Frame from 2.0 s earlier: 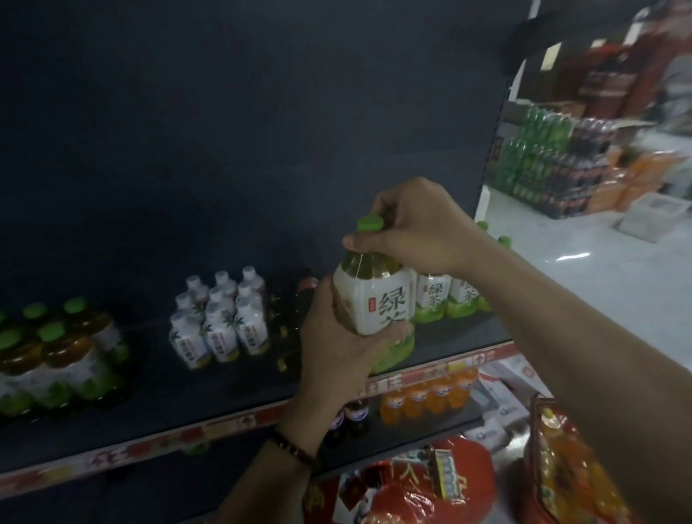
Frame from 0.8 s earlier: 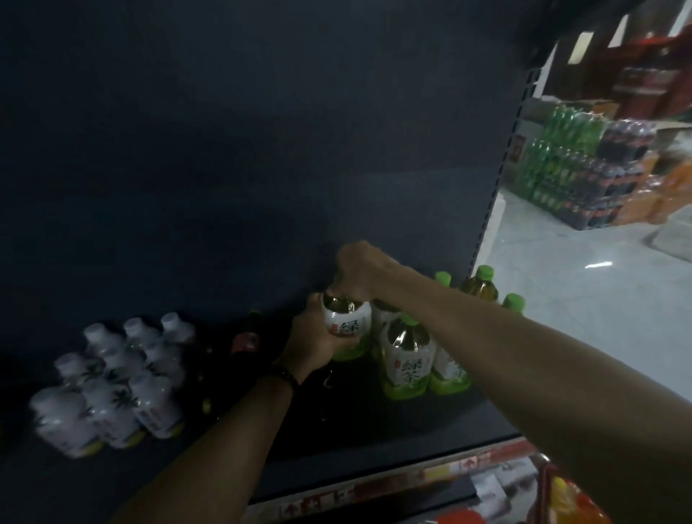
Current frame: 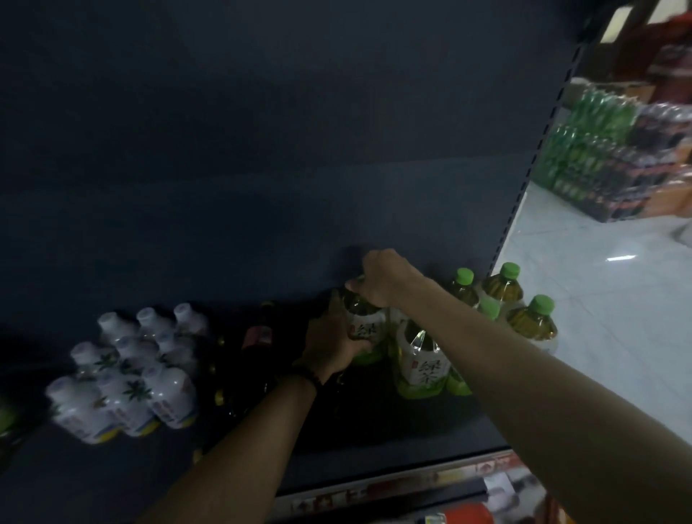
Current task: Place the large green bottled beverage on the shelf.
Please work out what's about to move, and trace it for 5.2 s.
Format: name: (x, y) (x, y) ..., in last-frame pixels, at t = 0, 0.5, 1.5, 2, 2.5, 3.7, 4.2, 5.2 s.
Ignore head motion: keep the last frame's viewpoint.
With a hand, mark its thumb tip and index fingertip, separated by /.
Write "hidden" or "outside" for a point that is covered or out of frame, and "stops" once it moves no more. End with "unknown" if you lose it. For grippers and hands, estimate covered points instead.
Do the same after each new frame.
large green tea bottle: hidden hidden (106, 505) (106, 505) (106, 516) outside outside (375, 352)
left hand: (381, 341)/(341, 292) (278, 470)/(273, 461) outside outside outside outside outside/(209, 464) (371, 367)/(348, 297)
right hand: (350, 280)/(367, 272) (313, 413)/(311, 416) outside outside/(171, 475) outside/(140, 481) outside (120, 439)/(188, 423) (351, 304)/(377, 304)

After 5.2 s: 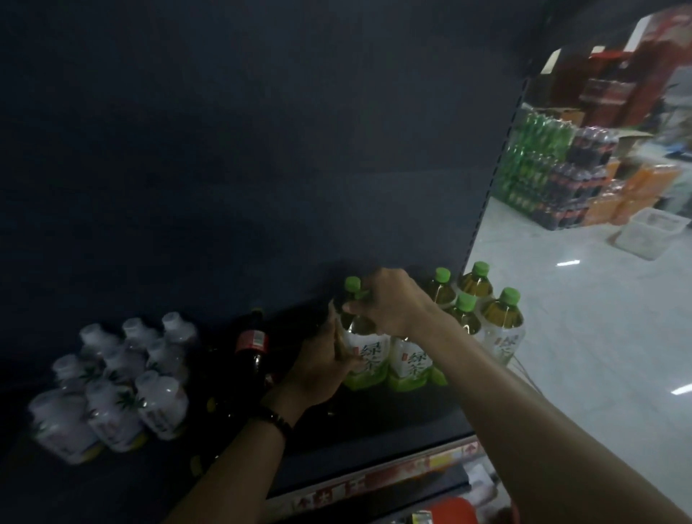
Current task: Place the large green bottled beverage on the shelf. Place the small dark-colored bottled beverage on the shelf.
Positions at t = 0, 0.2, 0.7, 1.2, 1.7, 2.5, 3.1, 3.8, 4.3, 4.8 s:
small cola bottle with yellow cap: (251, 352) (251, 352) (251, 352) (250, 350) (196, 383) (87, 520) outside outside outside outside
small cola bottle with yellow cap: hidden hidden hidden (258, 440) (262, 431) (212, 470) outside outside outside outside
left hand: (364, 361)/(339, 297) (360, 366)/(345, 317) (351, 363)/(341, 308) (278, 372)/(231, 358) (215, 411)/(204, 394) outside/(135, 499) outside outside outside outside
right hand: (344, 303)/(367, 302) (347, 321)/(369, 318) (365, 299)/(368, 293) (288, 420)/(285, 392) (276, 456)/(275, 403) (222, 482)/(238, 458) outside outside outside outside

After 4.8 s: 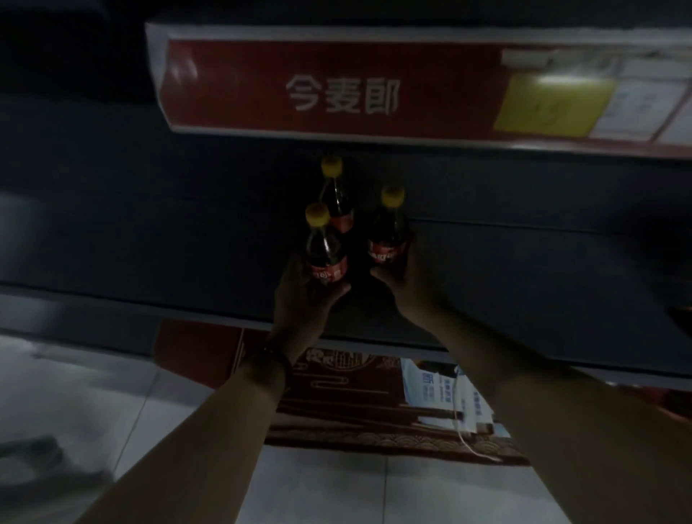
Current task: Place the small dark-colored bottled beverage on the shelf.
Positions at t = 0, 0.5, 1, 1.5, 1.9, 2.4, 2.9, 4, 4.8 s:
small cola bottle with yellow cap: (327, 265) (325, 250) (326, 247) stops
small cola bottle with yellow cap: (387, 244) (377, 221) (373, 225) (384, 206) stops
left hand: (349, 284)/(324, 257) (342, 275)/(316, 251) (339, 275)/(317, 255) (341, 327)/(326, 298) (488, 460)/(459, 409) unknown
right hand: (371, 267)/(395, 233) (370, 252)/(384, 227) (363, 261)/(377, 236) (383, 301)/(385, 284) (653, 508)/(633, 483) unknown

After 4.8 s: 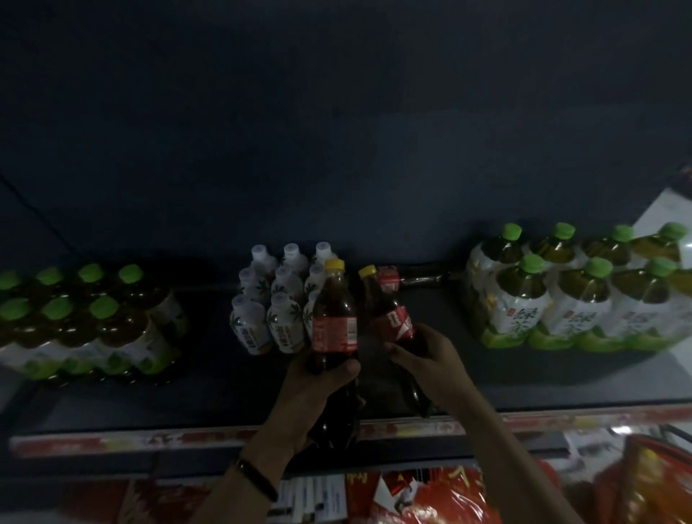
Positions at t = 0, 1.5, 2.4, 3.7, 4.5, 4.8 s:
small cola bottle with yellow cap: (335, 348) outside (111, 480) (156, 438) (148, 440) (148, 440)
small cola bottle with yellow cap: (398, 335) (76, 523) (151, 440) (192, 416) (146, 437) (146, 437)
left hand: (364, 366)/(353, 352) outside (141, 482)/(132, 459) (192, 457)/(186, 427) (177, 482)/(185, 469) outside
right hand: (386, 348)/(393, 335) outside/(138, 494) (170, 440)/(191, 411) (213, 415)/(225, 387) (201, 445)/(209, 435) outside

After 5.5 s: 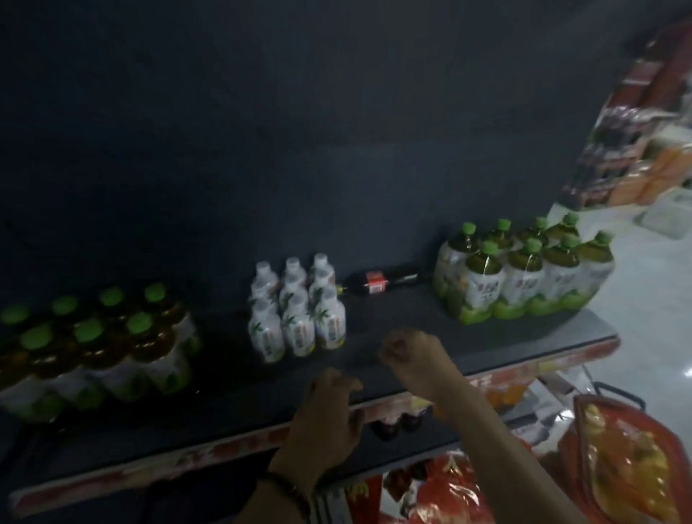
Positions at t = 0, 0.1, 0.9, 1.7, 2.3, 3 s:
small cola bottle with yellow cap: (378, 282) (378, 282) (384, 305) (339, 400) outside (203, 458)
left hand: (361, 408)/(358, 388) (381, 385)/(371, 366) (387, 376)/(380, 359) (367, 466)/(357, 434) outside (181, 477)/(133, 473)
right hand: (381, 352)/(390, 352) (393, 324)/(398, 321) (394, 321)/(388, 285) (332, 425)/(339, 426) outside (202, 479)/(214, 448)

